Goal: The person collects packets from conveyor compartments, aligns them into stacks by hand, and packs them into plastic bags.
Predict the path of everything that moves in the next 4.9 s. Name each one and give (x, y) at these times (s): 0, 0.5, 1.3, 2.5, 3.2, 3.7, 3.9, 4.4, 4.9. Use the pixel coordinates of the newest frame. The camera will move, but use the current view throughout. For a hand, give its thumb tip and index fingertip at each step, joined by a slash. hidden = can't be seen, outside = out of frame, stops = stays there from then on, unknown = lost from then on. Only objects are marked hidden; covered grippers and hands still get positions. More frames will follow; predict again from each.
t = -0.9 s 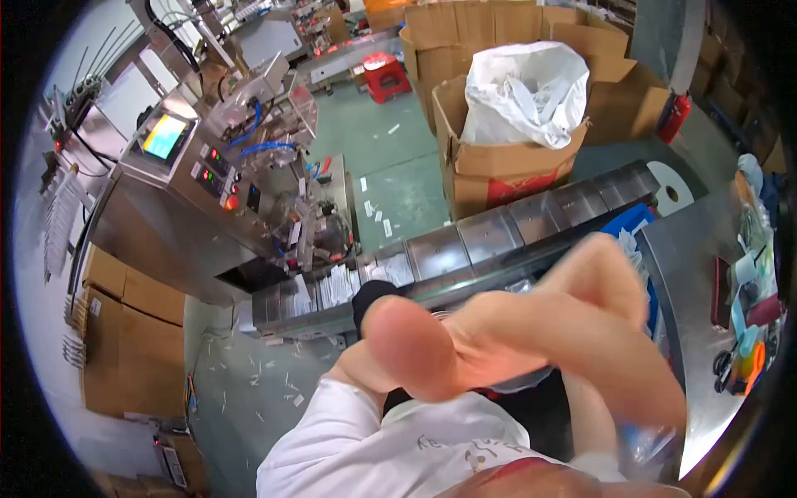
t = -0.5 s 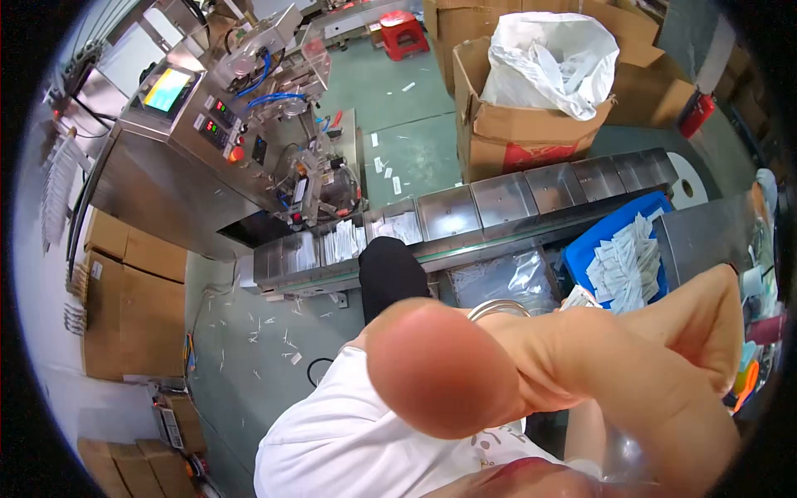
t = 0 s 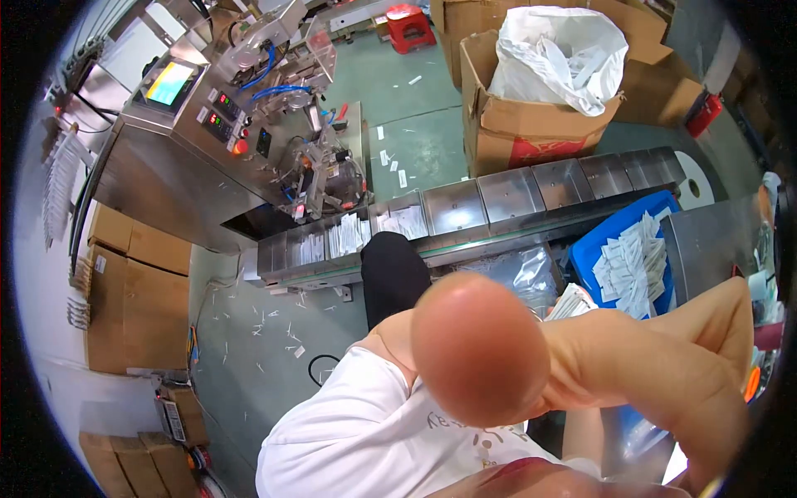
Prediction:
clear plastic zip bag: (517, 279) (517, 279) (517, 279) (516, 313) (518, 318) (515, 318) (508, 314) (515, 318) (521, 321)
stack of white packets: (573, 303) (570, 312) hidden (508, 301) (518, 312) hidden hidden hidden hidden
left hand: (509, 201)/(608, 276) (544, 238)/(573, 274) (514, 287)/(511, 304) (495, 344)/(488, 357) (477, 342)/(471, 356) (448, 291)/(445, 296) (353, 230)/(342, 231) (367, 236)/(343, 229) (362, 235)/(346, 229)
right hand: (565, 314)/(564, 292) (568, 324)/(573, 301) (507, 334)/(527, 313) (488, 316)/(523, 307) (562, 336)/(559, 334) (556, 336)/(552, 325) (539, 335)/(542, 322) (540, 330)/(546, 329) (537, 372)/(546, 360)

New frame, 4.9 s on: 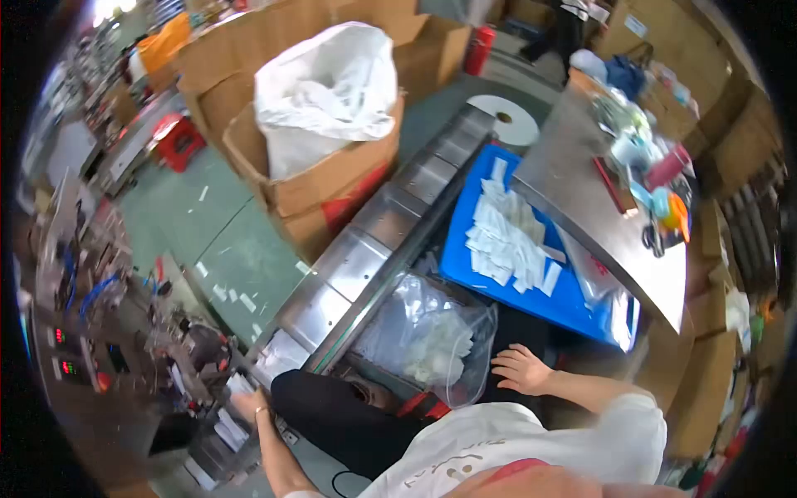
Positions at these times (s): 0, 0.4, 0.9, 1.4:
bunch of white packets: (240, 387) (242, 386) (234, 394) (211, 407)
left hand: (258, 390)/(241, 395) (263, 390)/(240, 396) (249, 401)/(237, 406) (224, 412)/(219, 415)
right hand: (500, 383)/(499, 370) (500, 369)/(497, 361) (496, 363)/(494, 359) (470, 370)/(468, 362)

